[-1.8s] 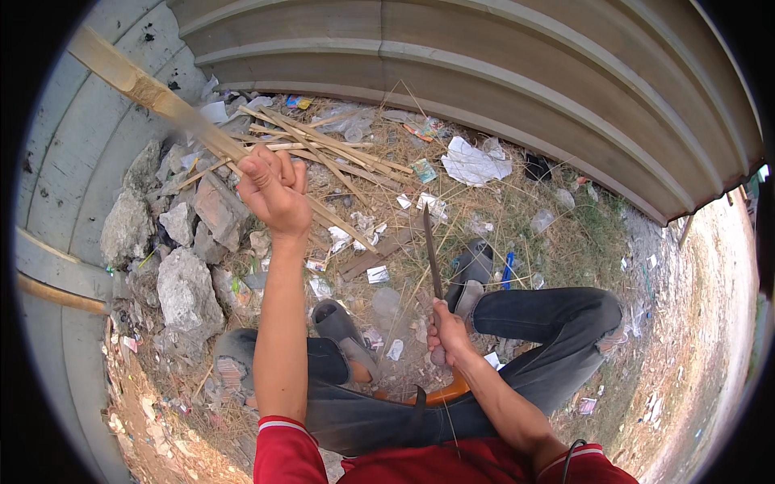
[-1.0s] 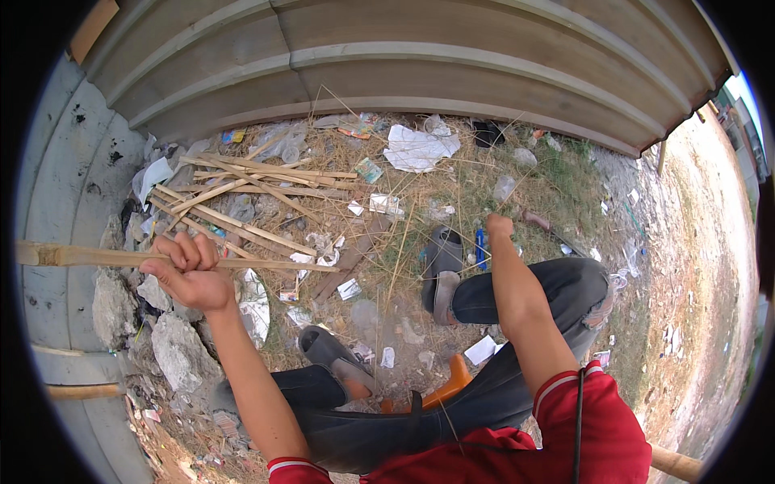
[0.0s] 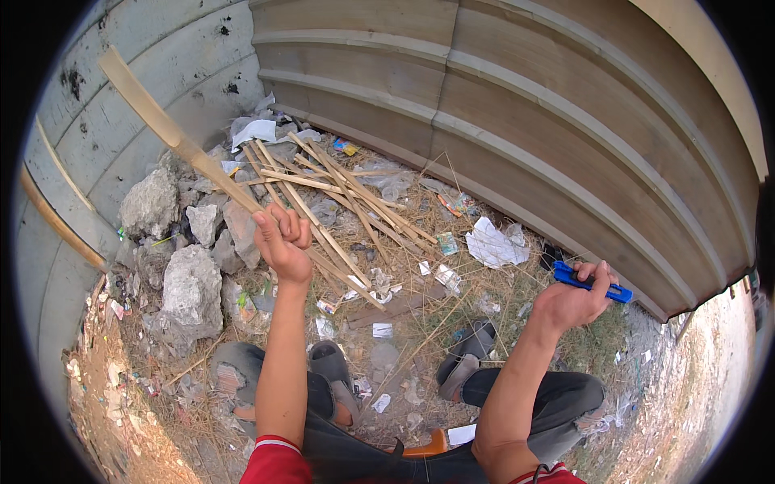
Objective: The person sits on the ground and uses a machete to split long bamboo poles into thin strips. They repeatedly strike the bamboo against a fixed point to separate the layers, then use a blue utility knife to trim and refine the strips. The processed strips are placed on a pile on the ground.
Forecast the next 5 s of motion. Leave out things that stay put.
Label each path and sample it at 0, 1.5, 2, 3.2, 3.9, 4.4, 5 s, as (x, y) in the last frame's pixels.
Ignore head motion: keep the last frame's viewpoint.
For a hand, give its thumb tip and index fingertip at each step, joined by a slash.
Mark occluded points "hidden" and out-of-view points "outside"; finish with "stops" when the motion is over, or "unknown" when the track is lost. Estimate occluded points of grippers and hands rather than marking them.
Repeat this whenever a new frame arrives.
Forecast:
long bamboo strip: (230, 188) (348, 270) (449, 244) (411, 190) (443, 229) (453, 325) (340, 223)
blue utility knife: (591, 283) (403, 258) (530, 188) (383, 287) (462, 231) (591, 216) (522, 325)
left hand: (252, 214)/(283, 233) (269, 355)/(277, 305) (357, 374)/(349, 335) (376, 328)/(380, 294) (384, 360)/(387, 330) (319, 462)/(327, 438) (319, 359)/(325, 333)
right hand: (603, 270)/(606, 276) (372, 227)/(371, 240) (510, 152)/(498, 160) (395, 307)/(409, 296) (451, 240)/(467, 245) (582, 211)/(585, 225) (569, 341)/(571, 332)

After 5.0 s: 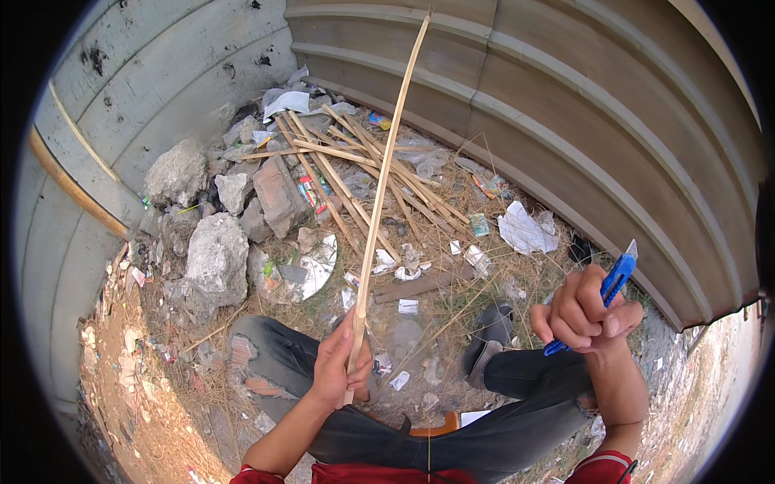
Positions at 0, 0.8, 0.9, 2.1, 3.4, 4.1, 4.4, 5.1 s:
long bamboo strip: (380, 194) (456, 174) (456, 175) (469, 303) (444, 274) (429, 290) (388, 235) (445, 176)
blue utility knife: (599, 296) (443, 301) (440, 301) (558, 192) (561, 181) (613, 189) (582, 196) (442, 279)
left hand: (348, 332)/(356, 305) (413, 319)/(417, 297) (413, 320)/(417, 298) (362, 438)/(368, 418) (330, 441)/(329, 426) (302, 451)/(299, 437) (328, 421)/(330, 402) (418, 302)/(410, 277)
right hand: (606, 330)/(605, 322) (432, 308)/(453, 309) (431, 308)/(452, 310) (560, 187)/(570, 203) (548, 159)/(541, 169) (596, 181)/(595, 189) (564, 197)/(575, 208) (432, 288)/(457, 293)

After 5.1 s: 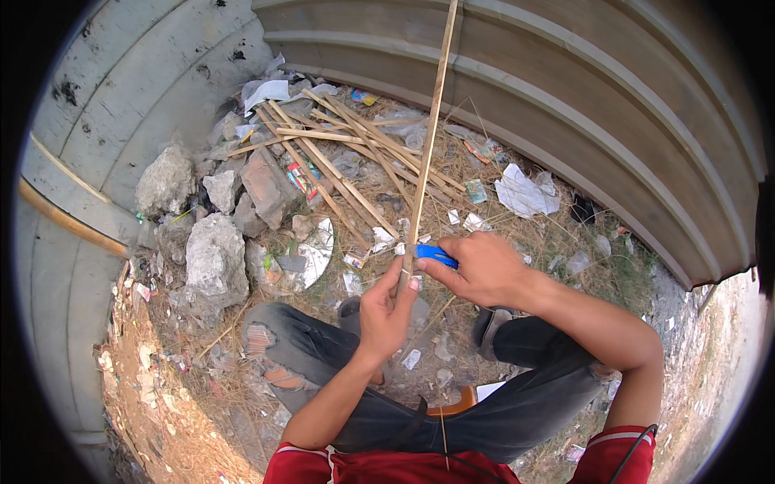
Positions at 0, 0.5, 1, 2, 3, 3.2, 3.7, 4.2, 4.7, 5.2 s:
long bamboo strip: (430, 145) (471, 206) (473, 291) (445, 184) (451, 189) (454, 197) (488, 249) (480, 297) (422, 203) (438, 199)
blue utility knife: (437, 255) (515, 145) (616, 159) (511, 182) (514, 192) (519, 183) (598, 144) (621, 158) (524, 169) (442, 291)
left hand: (415, 282)/(405, 256) (413, 347)/(408, 322) (349, 449)/(348, 432) (374, 373)/(375, 346) (368, 376)/(369, 350) (368, 377)/(368, 352) (350, 405)/(349, 384) (339, 441)/(335, 425) (377, 367)/(398, 344) (412, 323)/(430, 305)
right hand: (427, 266)/(455, 268) (502, 146)/(521, 173) (612, 150)/(613, 174) (503, 188)/(511, 194) (508, 201)/(512, 198) (512, 188)/(515, 188) (598, 144)/(595, 165) (611, 158)/(613, 172) (520, 181)/(532, 205) (437, 305)/(454, 290)

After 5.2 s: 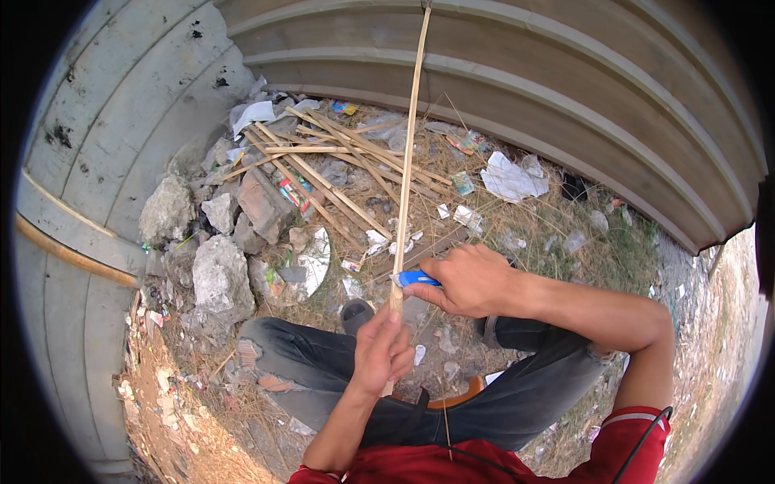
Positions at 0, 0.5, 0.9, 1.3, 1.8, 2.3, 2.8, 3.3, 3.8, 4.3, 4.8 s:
long bamboo strip: (406, 194) (458, 242) (463, 298) (400, 230) (452, 176) (446, 159) (430, 151) (423, 153) (496, 228) (468, 225) (418, 159)
blue utility knife: (419, 280) (499, 162) (570, 131) (514, 177) (490, 143) (482, 174) (430, 238) (423, 240) (576, 143) (596, 136) (569, 113)
left hand: (393, 313)/(411, 295) (400, 392)/(414, 374) (354, 463)/(363, 449) (357, 414)/(377, 398) (414, 325)/(425, 298) (414, 289)/(424, 270) (408, 282)/(399, 254) (403, 288)/(396, 257) (409, 341)/(414, 313) (339, 341)/(348, 313) (334, 324)/(341, 297)
right hand: (413, 292)/(432, 278) (494, 161)/(510, 176) (561, 134)/(573, 148) (509, 186)/(529, 181) (445, 157)/(444, 149) (451, 193)/(470, 188) (423, 249)/(447, 242) (418, 248)/(440, 237) (572, 137)/(580, 152) (592, 133)/(601, 145) (551, 111)/(565, 119)

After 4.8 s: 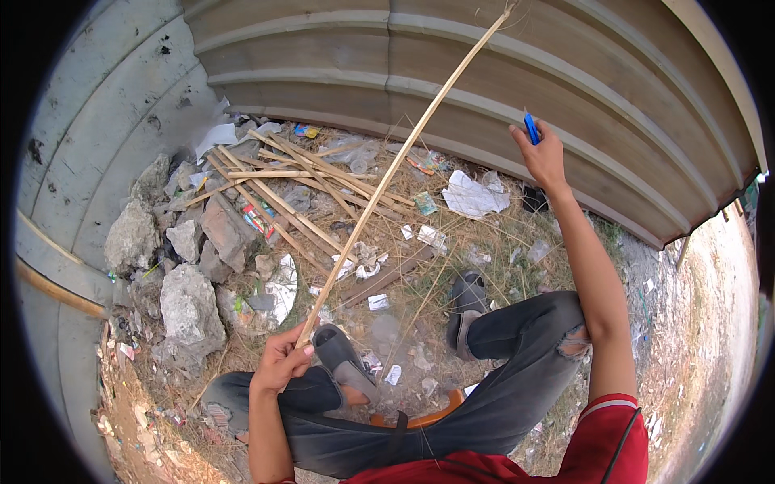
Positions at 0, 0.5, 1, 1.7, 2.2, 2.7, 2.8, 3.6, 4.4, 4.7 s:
long bamboo strip: (385, 181) (454, 211) (422, 205) (233, 284) (370, 323) (354, 308) (354, 306) (397, 299) (247, 193) (254, 186)
blue utility knife: (532, 129) (602, 97) (595, 126) (395, 271) (421, 256) (389, 258) (386, 264) (443, 200) (517, 296) hidden
left hand: (312, 350)/(316, 322) (314, 367)/(315, 339) (321, 356)/(323, 329) (343, 303)/(325, 283) (358, 344)/(358, 324) (353, 280)/(373, 274) (352, 281)/(373, 275) (376, 396)/(391, 363) (341, 251)/(342, 248) (354, 244)/(356, 242)
right hand: (514, 129)/(527, 135) (580, 82)/(593, 86) (582, 102)/(580, 111) (401, 299)/(399, 287) (433, 251)/(422, 239) (388, 263)/(404, 257) (383, 270)/(399, 263) (417, 188)/(418, 205) (522, 299)/(521, 297) (520, 341)/(529, 338)

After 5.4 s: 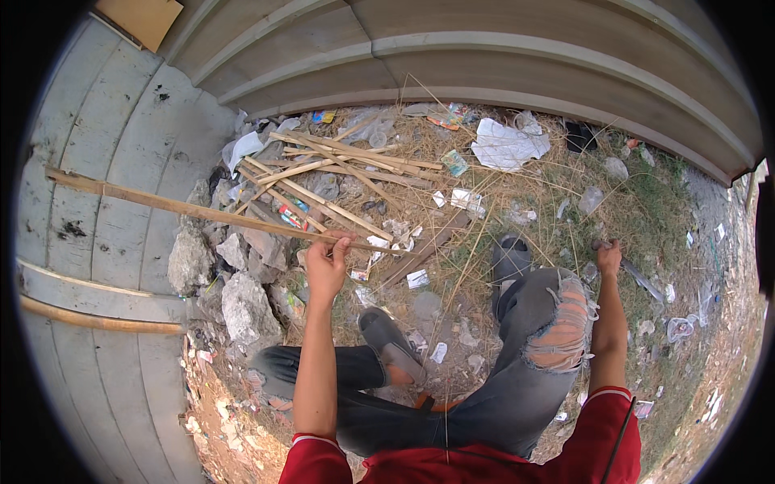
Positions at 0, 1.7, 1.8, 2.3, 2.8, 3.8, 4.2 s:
long bamboo strip: (230, 219) (264, 179) (282, 167) (256, 189) (264, 175) (256, 177) (265, 170)
machete: (634, 271) (370, 263) (331, 314) (328, 306) (328, 307) (341, 302) (390, 216)
right hand: (603, 245)/(612, 241) (446, 264)/(452, 286) (426, 303)/(433, 325) (433, 303)/(438, 328) (439, 315)/(447, 337) (436, 305)/(449, 328) (432, 289)/(428, 313)

